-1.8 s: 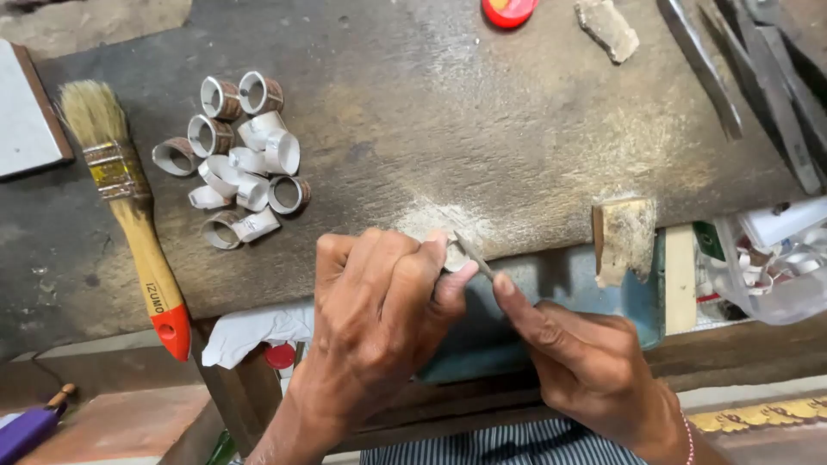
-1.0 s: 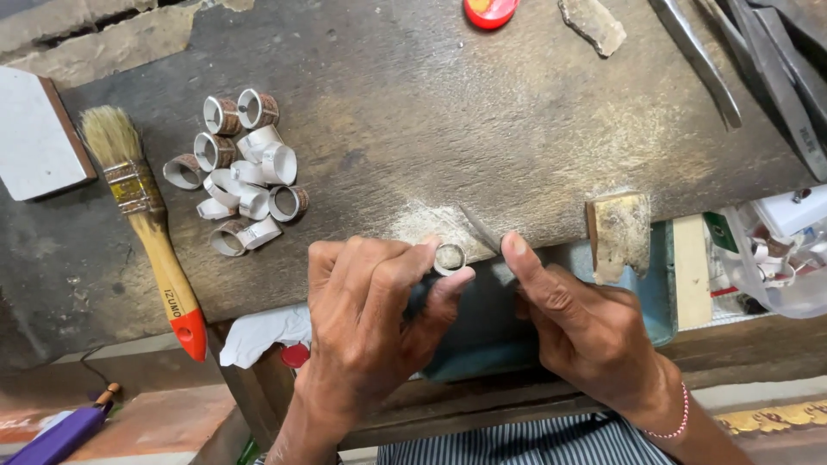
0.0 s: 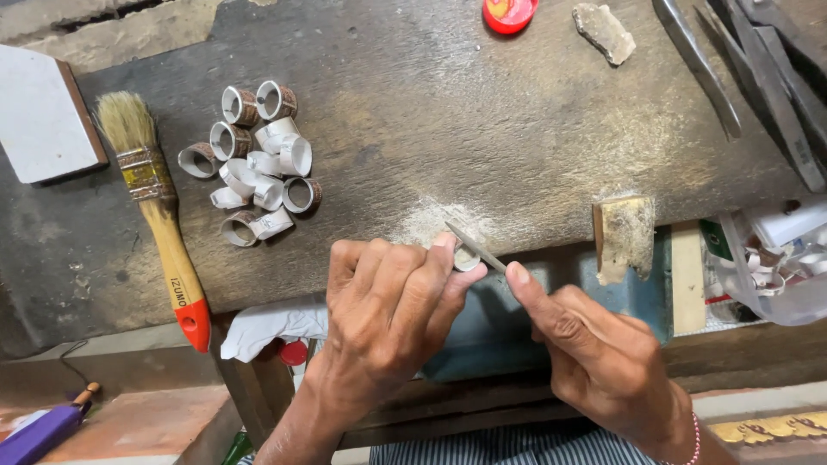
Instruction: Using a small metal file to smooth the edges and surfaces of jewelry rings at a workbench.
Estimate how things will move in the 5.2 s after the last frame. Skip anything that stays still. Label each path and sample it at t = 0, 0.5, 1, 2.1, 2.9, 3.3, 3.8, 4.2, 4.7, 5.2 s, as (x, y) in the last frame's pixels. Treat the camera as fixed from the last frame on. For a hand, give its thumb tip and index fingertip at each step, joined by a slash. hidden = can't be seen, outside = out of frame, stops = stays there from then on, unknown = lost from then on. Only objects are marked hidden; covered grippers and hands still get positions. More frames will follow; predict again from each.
small metal file with red handle: (477, 248) (468, 251) (469, 237) (468, 245) (442, 212) (469, 249) (466, 246) (464, 226) (475, 241) (469, 232)
left hand: (478, 267)/(451, 243) (469, 271)/(445, 254) (473, 270)/(448, 255) (469, 263)/(447, 256) (462, 271)/(444, 267) (466, 264)/(447, 258) stops
right hand: (542, 310)/(518, 272) (540, 317)/(520, 278) (558, 305)/(523, 267) (550, 309)/(515, 273) (532, 288)/(485, 246) (558, 311)/(516, 277) (549, 316)/(517, 275) (546, 302)/(514, 257) (554, 318)/(525, 273) (538, 309)/(503, 263)

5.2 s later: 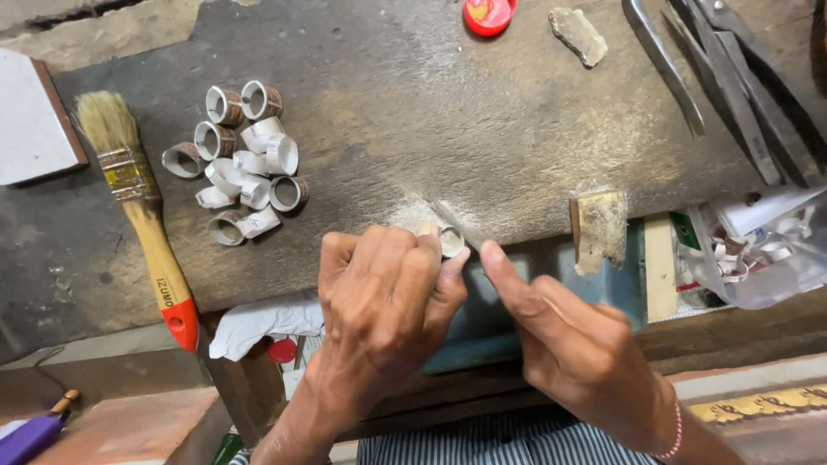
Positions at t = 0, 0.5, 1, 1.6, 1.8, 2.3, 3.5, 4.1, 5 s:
silver ring: (450, 242) (488, 284) (504, 290) (508, 293) (509, 301) (508, 300) (439, 268) stops
small metal file with red handle: (457, 226) (478, 266) (504, 269) (517, 254) (513, 244) (519, 218) (507, 225) (472, 216) (469, 221)
left hand: (460, 247)/(436, 247) (496, 313)/(470, 290) (501, 319)/(503, 280) (496, 318)/(493, 288) (509, 331)/(493, 299) (511, 323)/(509, 276) (425, 296)/(446, 237) (418, 289)/(452, 231) (446, 299)/(452, 236)
right hand: (523, 299)/(490, 255) (515, 311)/(511, 284) (527, 304)/(525, 290) (537, 294)/(525, 273) (533, 286)/(524, 267) (541, 284)/(528, 246) (530, 288)/(529, 244) (524, 287)/(521, 244) (515, 286)/(515, 249)

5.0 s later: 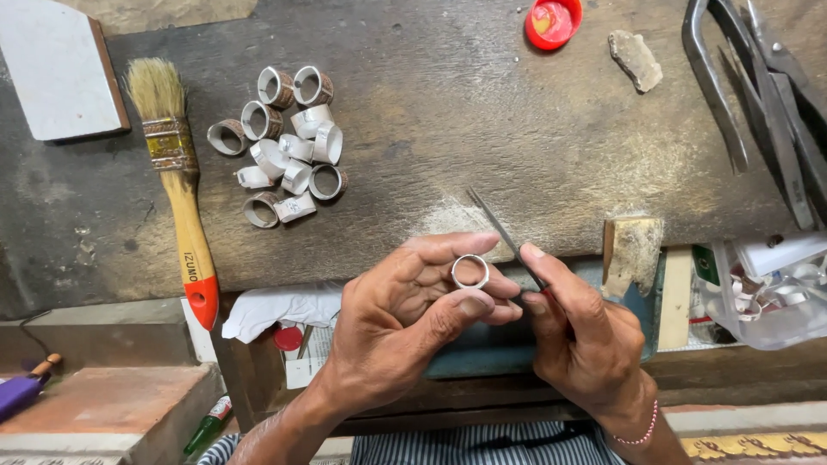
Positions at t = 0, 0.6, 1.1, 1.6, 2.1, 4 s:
silver ring: (469, 273) (474, 265) (474, 285) (452, 267) (457, 267) (450, 260)
left hand: (480, 305)/(489, 242) (467, 286)/(489, 227) (468, 307)/(493, 254) (466, 288)/(443, 218) (469, 289)/(455, 246) (450, 273)/(451, 235)
right hand: (539, 298)/(544, 262) (537, 296)/(542, 258) (528, 295)/(538, 260) (522, 297)/(531, 261) (518, 297)/(530, 257) outside

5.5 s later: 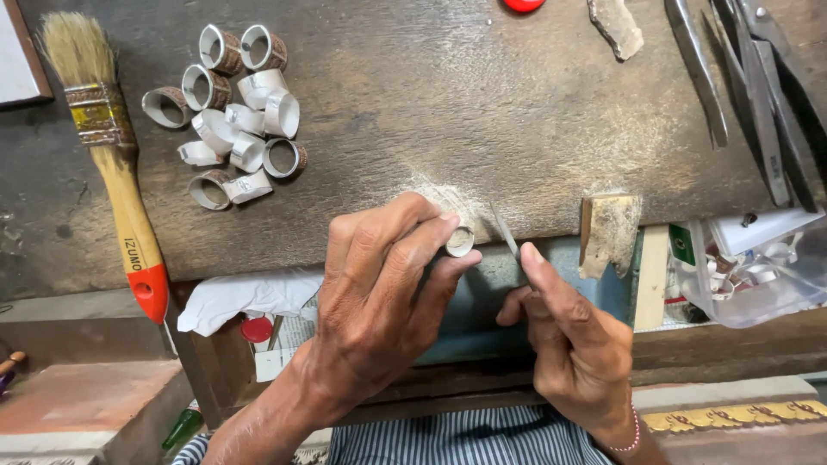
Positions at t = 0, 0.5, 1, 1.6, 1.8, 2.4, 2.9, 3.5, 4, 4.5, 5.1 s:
small metal file with red handle: (507, 235) (485, 234) (478, 230) (471, 228) (476, 237) (469, 231) (461, 209) (475, 220) (475, 237) (453, 202) (448, 201)
right hand: (533, 303)/(533, 256) (529, 304)/(518, 257) (527, 289)/(507, 251) (532, 277)/(503, 247) (534, 290)/(509, 259) (527, 295)/(504, 260) (507, 287)/(494, 235) (527, 291)/(510, 247) (523, 303)/(508, 265) (523, 278)/(495, 237) (519, 273)/(491, 233)

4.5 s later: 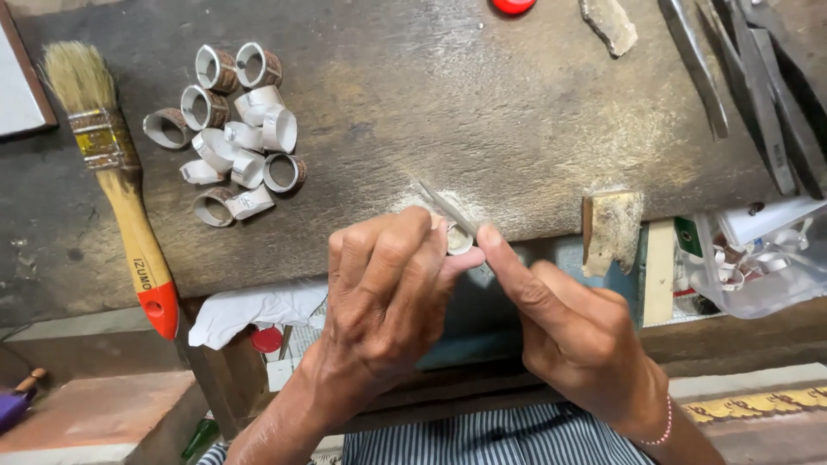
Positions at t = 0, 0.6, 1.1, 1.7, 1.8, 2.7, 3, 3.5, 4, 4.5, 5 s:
small metal file with red handle: (448, 208) (443, 207) (465, 225) (467, 220) (452, 207) (449, 206) (451, 206) (445, 210) (452, 214) (462, 201) (479, 213)
right hand: (523, 280)/(492, 241) (518, 276)/(488, 238) (531, 295)/(504, 256) (532, 290)/(500, 248) (526, 283)/(497, 240) (519, 276)/(490, 235) (516, 277)/(493, 235) (515, 277)/(486, 240) (522, 283)/(494, 245) (532, 275)/(504, 234) (542, 284)/(517, 238)

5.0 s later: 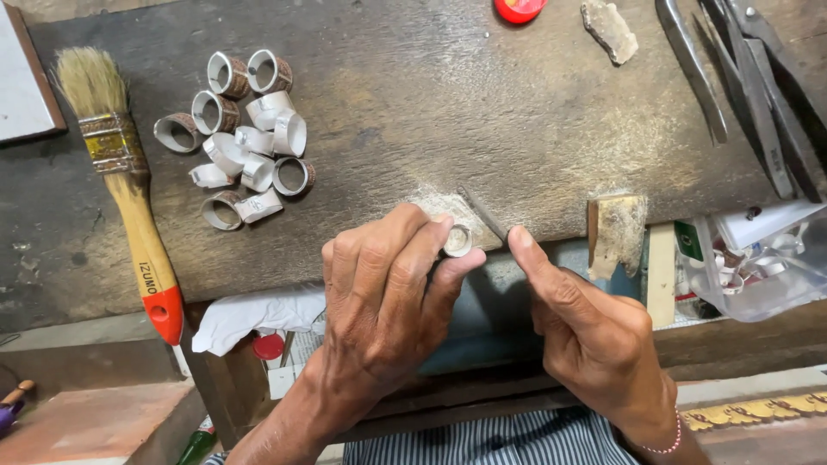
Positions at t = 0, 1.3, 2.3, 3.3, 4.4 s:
small metal file with red handle: (485, 217) (470, 235) (455, 220) (469, 233) (467, 231)
left hand: (476, 257)/(443, 226) (460, 258)/(441, 229) (460, 253)/(438, 230) stops
right hand: (548, 287)/(523, 241) (527, 301)/(504, 260) (527, 277)/(490, 248) (530, 297)/(500, 260) (525, 298)/(495, 262)

